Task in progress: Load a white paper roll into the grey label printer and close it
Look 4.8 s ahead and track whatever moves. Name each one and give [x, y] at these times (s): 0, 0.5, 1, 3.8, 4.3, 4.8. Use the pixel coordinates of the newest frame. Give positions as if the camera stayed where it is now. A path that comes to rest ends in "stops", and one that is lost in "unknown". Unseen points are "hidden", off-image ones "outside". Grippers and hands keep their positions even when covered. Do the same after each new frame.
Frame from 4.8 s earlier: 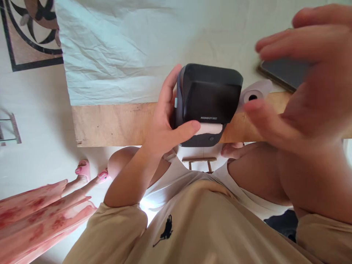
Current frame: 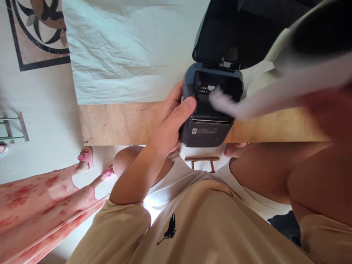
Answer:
white paper roll with wide black core: hidden [292, 55] [272, 65] stops

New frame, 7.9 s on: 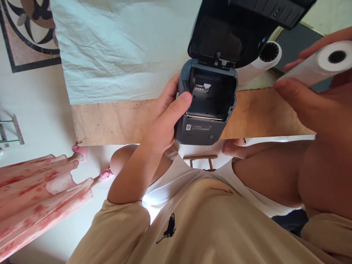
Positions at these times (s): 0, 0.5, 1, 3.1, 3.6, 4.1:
white paper roll with wide black core: [262, 60] [262, 60] [267, 96] [215, 82] [204, 106] hidden

